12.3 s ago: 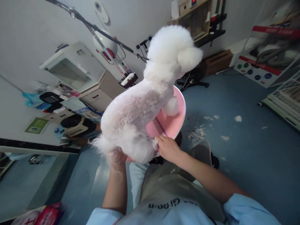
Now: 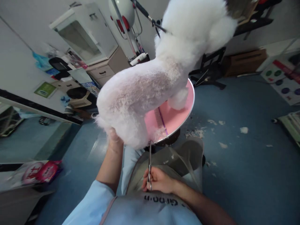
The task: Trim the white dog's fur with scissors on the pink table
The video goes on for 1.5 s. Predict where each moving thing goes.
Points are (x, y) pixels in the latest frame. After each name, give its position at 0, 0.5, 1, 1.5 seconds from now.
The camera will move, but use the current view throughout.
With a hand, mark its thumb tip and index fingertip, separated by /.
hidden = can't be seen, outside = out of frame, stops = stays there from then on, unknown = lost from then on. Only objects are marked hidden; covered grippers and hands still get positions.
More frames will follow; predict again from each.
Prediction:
silver grooming scissors: (150, 164) (139, 166) (141, 166) (145, 167)
right hand: (145, 188)/(146, 177) (127, 189)/(132, 175) (129, 186)/(134, 175) (143, 188)/(139, 179)

